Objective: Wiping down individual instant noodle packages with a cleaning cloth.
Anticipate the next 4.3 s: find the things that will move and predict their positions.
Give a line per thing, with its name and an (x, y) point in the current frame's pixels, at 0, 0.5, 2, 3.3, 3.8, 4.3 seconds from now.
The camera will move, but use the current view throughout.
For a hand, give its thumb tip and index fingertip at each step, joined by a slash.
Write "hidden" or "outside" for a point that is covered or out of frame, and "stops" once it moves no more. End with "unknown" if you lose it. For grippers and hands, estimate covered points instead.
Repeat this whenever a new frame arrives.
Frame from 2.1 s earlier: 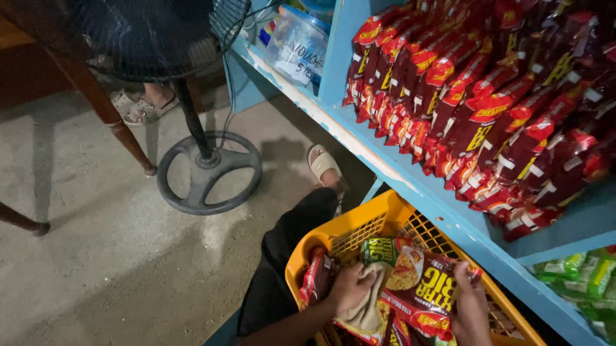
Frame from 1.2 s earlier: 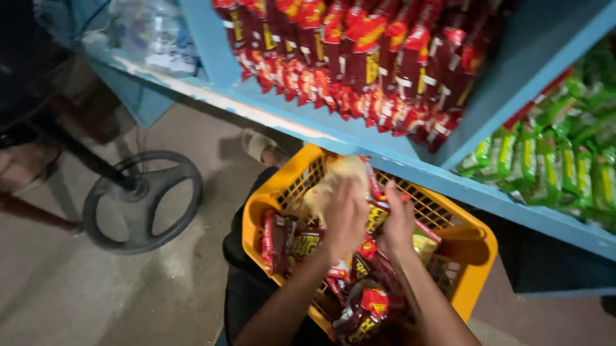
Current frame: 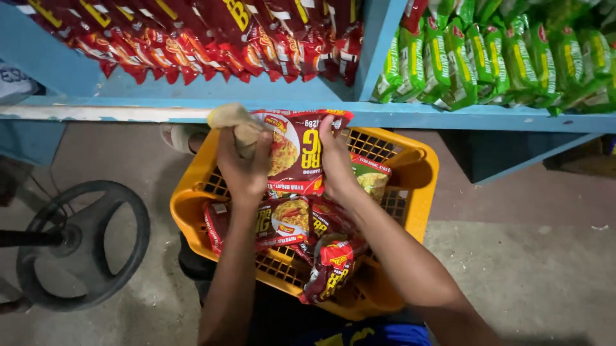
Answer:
dark red Xtra Big noodle packet: (298, 152) (309, 122) (326, 154) (319, 137) (330, 147) (308, 166)
pale yellow cleaning cloth: (239, 130) (346, 175) (301, 204) (305, 175) (289, 165) (294, 158)
left hand: (269, 131)/(253, 124) (344, 188)/(338, 145) (307, 196)/(303, 202) (346, 183)/(368, 167) (343, 172)/(320, 134) (290, 120)/(311, 111)
right hand: (327, 112)/(314, 123) (351, 125)/(305, 135) (354, 127)/(340, 135) (370, 142)/(357, 149) (374, 130)/(343, 126) (327, 144)/(315, 157)

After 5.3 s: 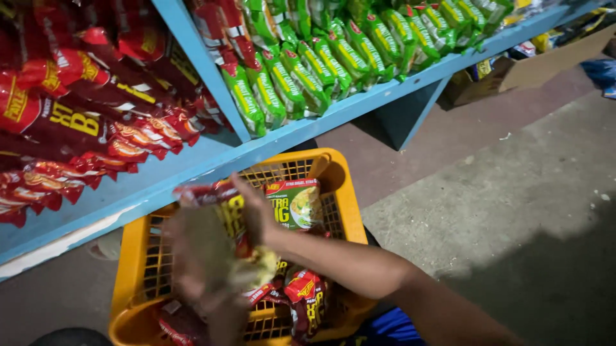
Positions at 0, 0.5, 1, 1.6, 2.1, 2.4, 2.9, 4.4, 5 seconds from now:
dark red Xtra Big noodle packet: (221, 211) (237, 200) (221, 225) (218, 220) (226, 235) (219, 240) (178, 272) (223, 272) (217, 267)
pale yellow cleaning cloth: (217, 255) (226, 211) (212, 232) (205, 237) (221, 273) (243, 298) (140, 337) (214, 279) (209, 276)
left hand: (219, 218)/(208, 227) (223, 193)/(220, 176) (184, 215)/(179, 182) (246, 271)/(209, 231) (184, 252)/(187, 236) (200, 289)/(204, 281) (135, 320)/(151, 331) (227, 278)/(198, 266) (232, 273)/(194, 255)
right hand: (231, 174)/(186, 189) (241, 172)/(233, 191) (221, 198)/(216, 218) (228, 194)/(210, 194) (240, 191)/(228, 198) (240, 192)/(231, 202) (219, 201)/(198, 206) (225, 256)/(225, 258) (212, 267)/(216, 261)

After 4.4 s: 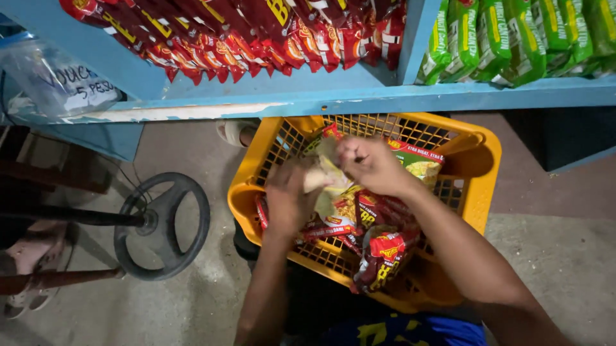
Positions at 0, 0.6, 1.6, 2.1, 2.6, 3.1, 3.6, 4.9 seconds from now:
dark red Xtra Big noodle packet: (332, 178) (333, 170) (327, 169) (318, 175) (326, 119) (327, 138) (328, 144) (316, 136)
pale yellow cleaning cloth: (322, 181) (326, 173) (299, 198) (261, 192) (354, 172) (309, 157) (308, 211) (321, 155)
left hand: (332, 186)/(316, 162) (344, 181)/(322, 149) (302, 198)/(294, 193) (267, 196)/(233, 184) (372, 202)/(345, 167) (292, 139)/(259, 115) (283, 137)/(290, 131) (307, 140)/(302, 116)
right hand: (340, 166)/(341, 167) (327, 169)/(333, 164) (347, 186)/(337, 155) (332, 194)/(327, 168) (371, 116)/(329, 123) (357, 135)/(351, 158) (360, 119)/(346, 135) (346, 150)/(332, 152)

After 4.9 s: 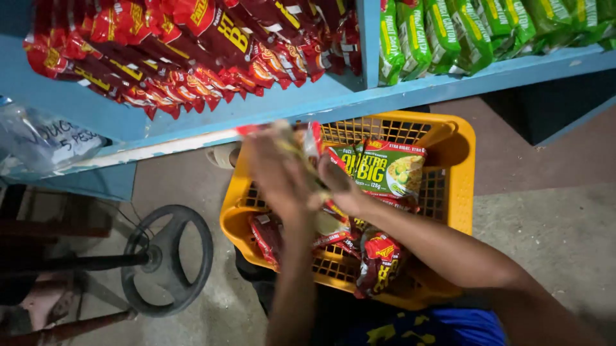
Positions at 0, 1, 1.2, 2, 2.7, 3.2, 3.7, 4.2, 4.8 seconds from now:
dark red Xtra Big noodle packet: (294, 149) (310, 136) (299, 136) (302, 139) (330, 128) (323, 136) (311, 141) (315, 130) (331, 110)
pale yellow cleaning cloth: (298, 168) (343, 195) (316, 180) (338, 197) (349, 191) (318, 211) (301, 207) (309, 201) (280, 226)
left hand: (283, 155)/(275, 132) (360, 216)/(345, 192) (329, 173)/(312, 138) (342, 191)/(321, 153) (370, 203)/(336, 165) (280, 154)/(281, 140) (272, 167)/(274, 175) (300, 169)/(278, 167) (267, 227)/(272, 237)
right hand: (323, 160)/(313, 162) (353, 127)/(315, 127) (331, 158)/(303, 175) (349, 128)/(315, 147) (374, 118)/(348, 118) (356, 111)/(340, 111) (360, 115)/(320, 115) (322, 171)/(325, 141) (377, 108)/(342, 102)

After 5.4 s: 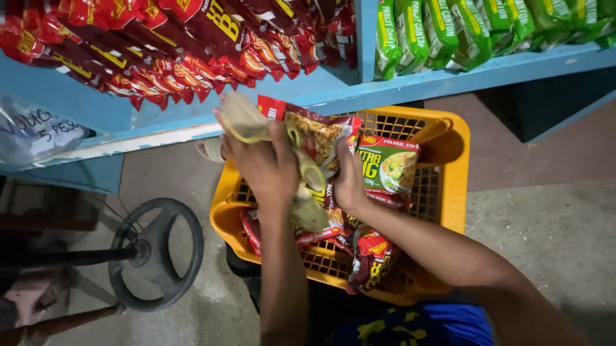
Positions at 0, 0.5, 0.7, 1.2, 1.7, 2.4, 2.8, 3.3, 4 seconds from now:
dark red Xtra Big noodle packet: (316, 139) (312, 143) (308, 158) (305, 153) (307, 158) (285, 140) (308, 135) (306, 155) (308, 152)
pale yellow cleaning cloth: (279, 154) (293, 163) (282, 166) (292, 170) (304, 196) (274, 195) (253, 206) (269, 156) (296, 188)
left hand: (277, 123)/(243, 102) (309, 170)/(277, 133) (266, 125)/(261, 113) (317, 186)/(259, 138) (285, 174)/(287, 169) (304, 177)/(276, 171) (266, 208)/(257, 202) (260, 135)/(216, 119) (272, 162)/(272, 143)
right hand: (350, 151)/(326, 157) (337, 144)/(325, 170) (310, 168)/(320, 177) (313, 153)/(326, 181) (339, 135)/(337, 165) (303, 174)/(287, 133) (359, 117)/(334, 117) (334, 135)/(317, 178) (346, 129)/(331, 136)

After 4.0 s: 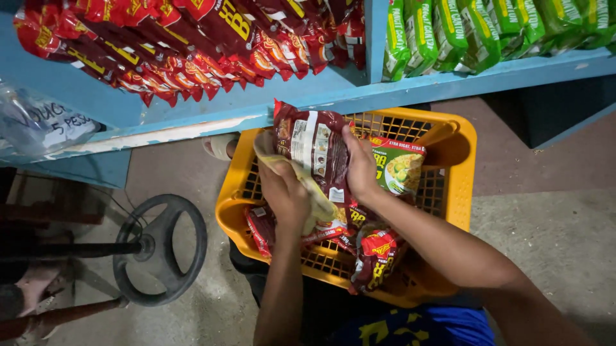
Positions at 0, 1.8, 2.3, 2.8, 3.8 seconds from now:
dark red Xtra Big noodle packet: (313, 154) (320, 146) (310, 171) (313, 174) (314, 160)
pale yellow cleaning cloth: (300, 187) (298, 169) (304, 186) (295, 177) (303, 177)
left hand: (277, 162)/(278, 144) (296, 179)/(276, 141) (294, 158)/(280, 138) (320, 165)/(285, 141) (300, 147)/(295, 137)
right hand: (350, 131)/(335, 138) (332, 127)/(309, 141) (320, 176)/(312, 201) (322, 179)/(311, 206) (312, 159)/(309, 144)

